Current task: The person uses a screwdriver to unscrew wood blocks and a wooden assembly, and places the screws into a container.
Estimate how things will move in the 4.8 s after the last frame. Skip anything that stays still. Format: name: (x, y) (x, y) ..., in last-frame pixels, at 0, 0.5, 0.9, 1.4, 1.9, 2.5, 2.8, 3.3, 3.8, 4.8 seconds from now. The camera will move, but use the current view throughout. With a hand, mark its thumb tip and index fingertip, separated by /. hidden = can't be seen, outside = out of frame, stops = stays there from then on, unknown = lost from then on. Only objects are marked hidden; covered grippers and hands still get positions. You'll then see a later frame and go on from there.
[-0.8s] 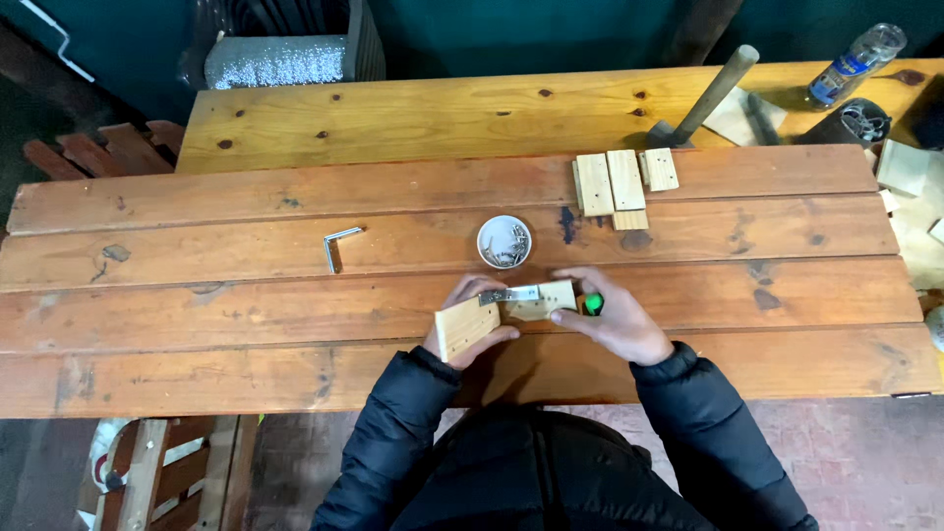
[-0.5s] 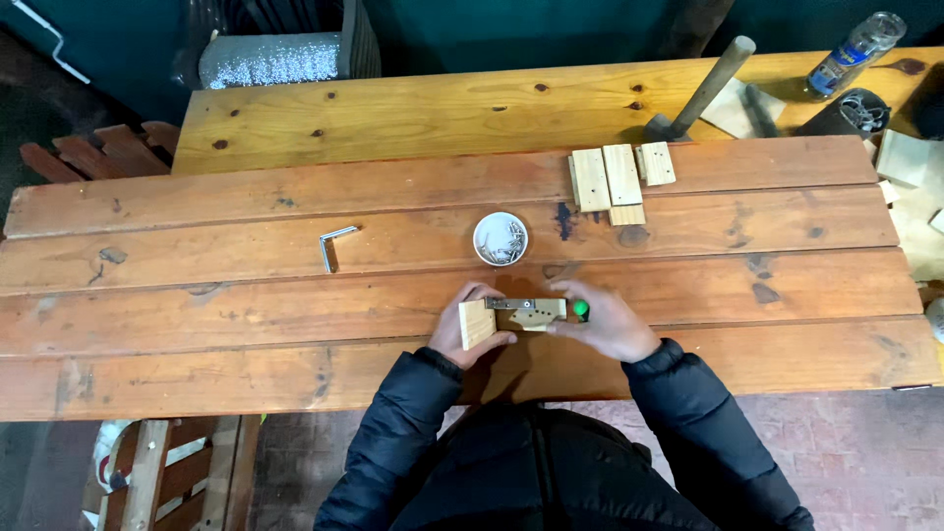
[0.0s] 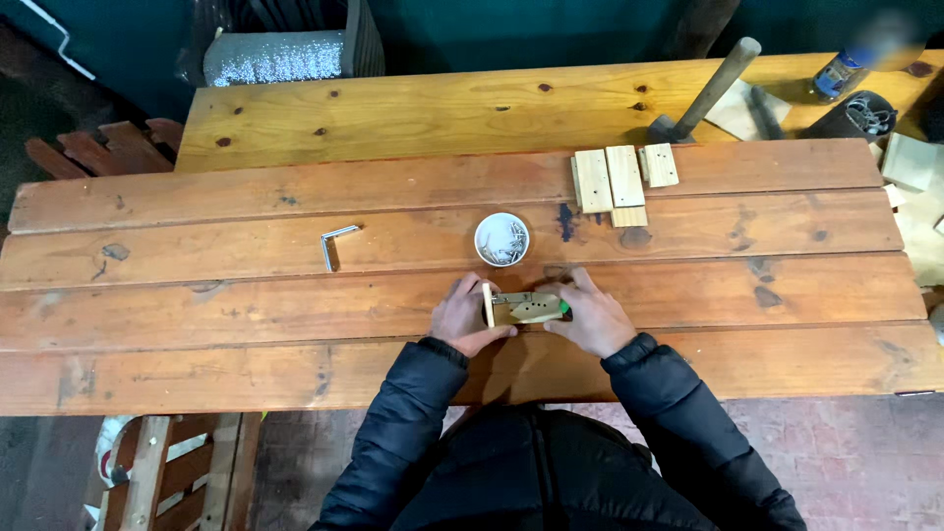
screwdriver with green and black handle: (563, 308) (564, 300) (594, 260) (575, 265) (569, 269) (547, 273) (553, 263) (546, 271) (554, 275) (559, 279)
right hand: (543, 327)/(548, 294) (549, 318)/(558, 293) (572, 262)/(574, 251) (558, 266)/(561, 258) (552, 274)/(554, 262) (539, 284)/(546, 263) (552, 272)/(557, 247) (568, 270)/(537, 258) (575, 283)/(559, 265) (570, 282)/(557, 259)

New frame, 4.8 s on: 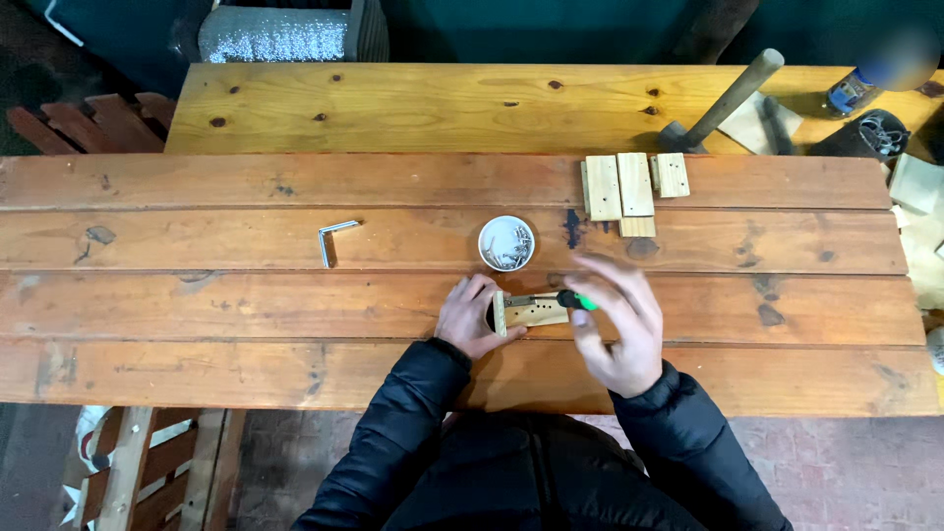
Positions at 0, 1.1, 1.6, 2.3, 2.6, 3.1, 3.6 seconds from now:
screwdriver with green and black handle: (568, 299) (563, 294) (558, 296) (576, 291) (619, 327) (615, 317) (551, 256)
right hand: (580, 303)/(568, 279) (579, 297)/(568, 274) (562, 298)/(567, 284) (550, 288)/(542, 273) (534, 304)/(536, 295) (536, 308)/(526, 296) (537, 256)/(522, 231)

